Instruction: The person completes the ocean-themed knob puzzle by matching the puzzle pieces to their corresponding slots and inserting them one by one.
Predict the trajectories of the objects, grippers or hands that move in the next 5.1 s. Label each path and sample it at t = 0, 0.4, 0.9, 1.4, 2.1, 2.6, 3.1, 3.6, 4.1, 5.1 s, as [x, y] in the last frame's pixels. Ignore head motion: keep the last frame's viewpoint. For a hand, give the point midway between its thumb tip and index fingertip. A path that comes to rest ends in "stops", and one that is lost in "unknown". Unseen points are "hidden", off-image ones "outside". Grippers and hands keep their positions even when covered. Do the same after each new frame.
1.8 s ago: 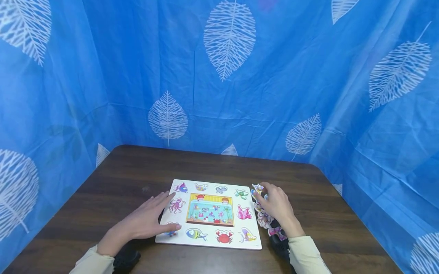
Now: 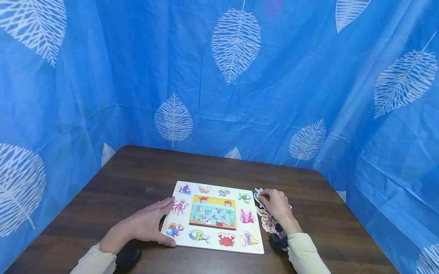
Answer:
blue and yellow fish puzzle piece: [258, 196] [258, 195] [253, 196] [244, 199] [230, 207] [216, 220] [203, 233] [198, 235] stops
right hand: [261, 197] [261, 194] [256, 195] [247, 200] [232, 208] [218, 220] [205, 232] [199, 235] [197, 236] [210, 218]

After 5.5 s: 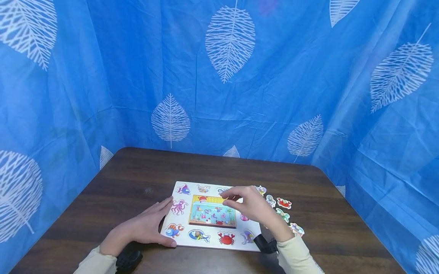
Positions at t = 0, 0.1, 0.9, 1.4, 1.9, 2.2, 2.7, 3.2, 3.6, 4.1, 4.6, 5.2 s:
right hand: [223, 202] [226, 200] [245, 192] [253, 196] [260, 197] [263, 198] [267, 202] [268, 205] [269, 208] [270, 210] [269, 208] [267, 205]

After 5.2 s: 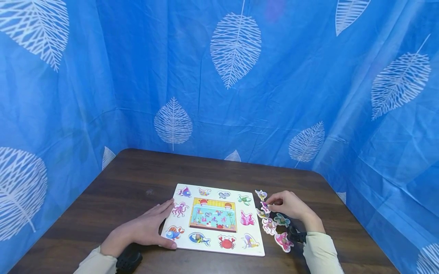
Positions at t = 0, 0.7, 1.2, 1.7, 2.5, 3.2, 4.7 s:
purple angelfish puzzle piece: [265, 207] [262, 203] [259, 201] [253, 200] [243, 198] [236, 197] [216, 197]
right hand: [268, 209] [265, 206] [262, 204] [256, 203] [246, 202] [238, 201] [218, 200]

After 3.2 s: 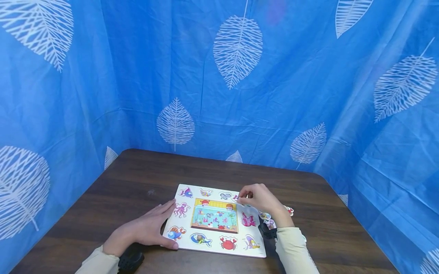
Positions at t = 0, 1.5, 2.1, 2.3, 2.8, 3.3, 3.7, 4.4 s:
purple angelfish puzzle piece: [237, 198] [218, 198] [210, 197] [205, 197] [197, 197] [189, 194] [185, 194] [183, 194]
right hand: [239, 202] [219, 201] [211, 199] [209, 200] [200, 200] [193, 198] [190, 197] [186, 195]

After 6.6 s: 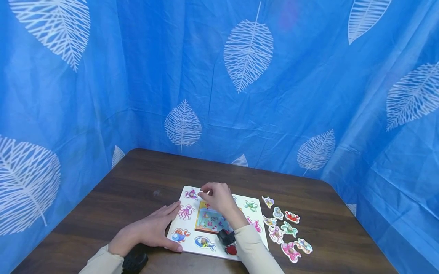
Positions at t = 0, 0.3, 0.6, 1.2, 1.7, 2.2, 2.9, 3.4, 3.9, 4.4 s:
right hand: [200, 193] [201, 193] [205, 191] [217, 189] [236, 182] [253, 182] [273, 192] [278, 202] [279, 211] [278, 213]

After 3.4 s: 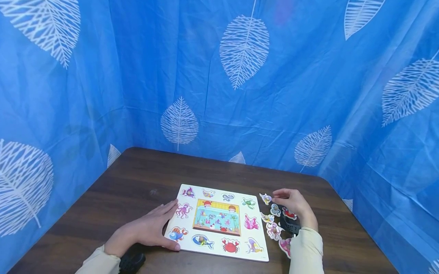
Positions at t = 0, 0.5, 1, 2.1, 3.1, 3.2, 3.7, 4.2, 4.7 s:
gray-blue sea creature puzzle piece: [275, 209] [275, 209] [275, 210] [263, 200] [246, 195] [244, 194] [238, 194] [231, 197] [228, 197]
right hand: [275, 199] [276, 208] [276, 210] [267, 200] [249, 194] [247, 194] [241, 194] [233, 197] [230, 196]

